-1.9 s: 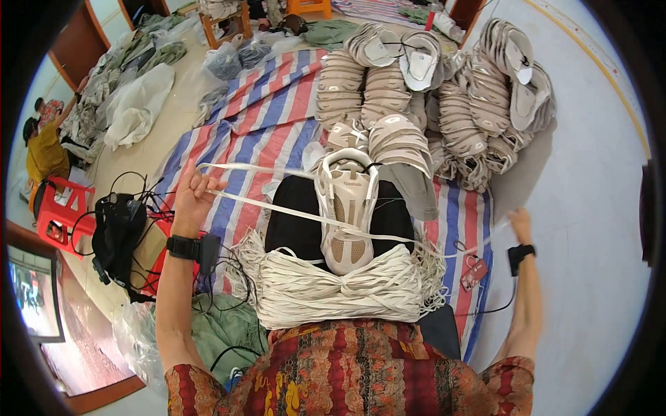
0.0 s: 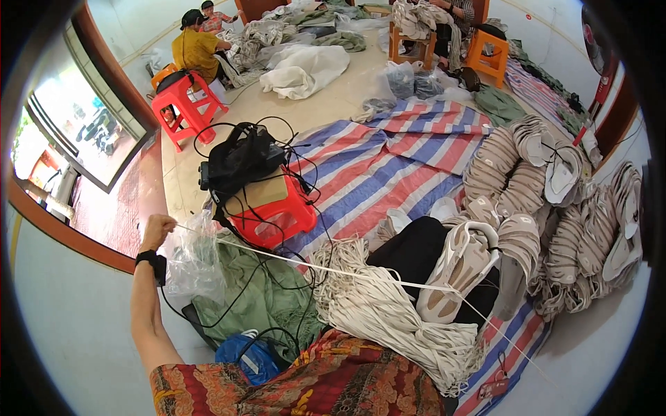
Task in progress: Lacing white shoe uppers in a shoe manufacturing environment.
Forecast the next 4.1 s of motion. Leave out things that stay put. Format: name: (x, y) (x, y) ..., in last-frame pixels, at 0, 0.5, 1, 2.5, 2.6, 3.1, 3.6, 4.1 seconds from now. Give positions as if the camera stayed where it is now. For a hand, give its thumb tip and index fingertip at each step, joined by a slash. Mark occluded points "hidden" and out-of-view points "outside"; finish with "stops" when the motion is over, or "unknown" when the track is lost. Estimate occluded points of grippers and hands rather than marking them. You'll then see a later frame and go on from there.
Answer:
flat white shoelace: (437, 288) (418, 290) (444, 286) (432, 290) (431, 290) (432, 287) (458, 279) (444, 285)
left hand: (170, 224)/(172, 225) (183, 200)/(187, 194) (440, 252)/(442, 250) (432, 275)/(431, 276) (431, 274)/(428, 276) (433, 275)/(440, 258) (428, 283)/(440, 272) (408, 299)/(411, 292)

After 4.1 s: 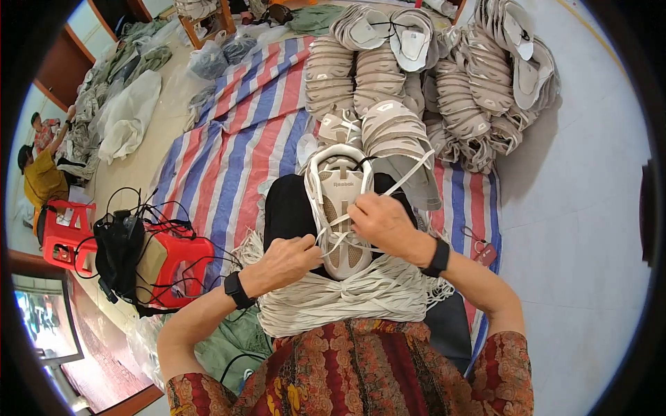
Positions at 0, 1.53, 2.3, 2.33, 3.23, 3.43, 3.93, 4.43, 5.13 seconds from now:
flat white shoelace: (337, 229) (363, 228) (337, 218) (335, 219) (339, 220) (334, 222) (340, 221) (342, 222) (343, 228)
left hand: (316, 265)/(312, 257) (363, 211)/(358, 207) (204, 189)/(200, 193) (195, 194)/(192, 196) (194, 198)/(186, 197) (132, 211)/(131, 215) (321, 229)/(313, 215) (316, 222)/(307, 221) (188, 257)/(187, 257)
right hand: (358, 222)/(359, 217) (378, 214)/(367, 194) (373, 209)/(363, 203) (373, 208)/(363, 201) (394, 213)/(386, 200) (367, 221)/(359, 208) (359, 222)/(362, 209) (368, 219)/(376, 220) (526, 202)/(528, 204)

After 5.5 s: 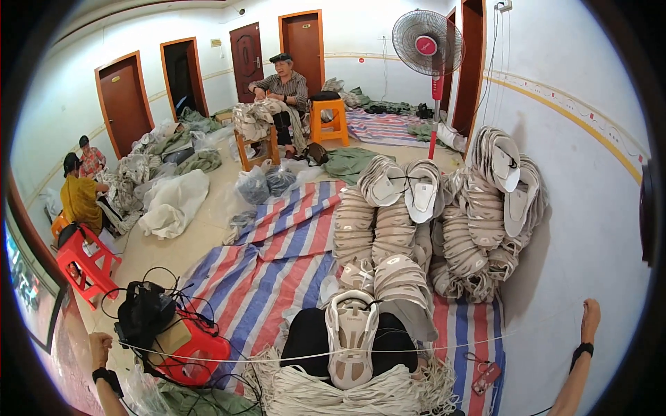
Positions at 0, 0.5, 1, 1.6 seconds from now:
left hand: (106, 341)/(109, 342) (154, 319)/(153, 309) (343, 332)/(347, 331) (362, 341)/(365, 341)
right hand: (585, 306)/(588, 301) (456, 343)/(454, 335) (371, 350)/(370, 351) (372, 348)/(373, 348)

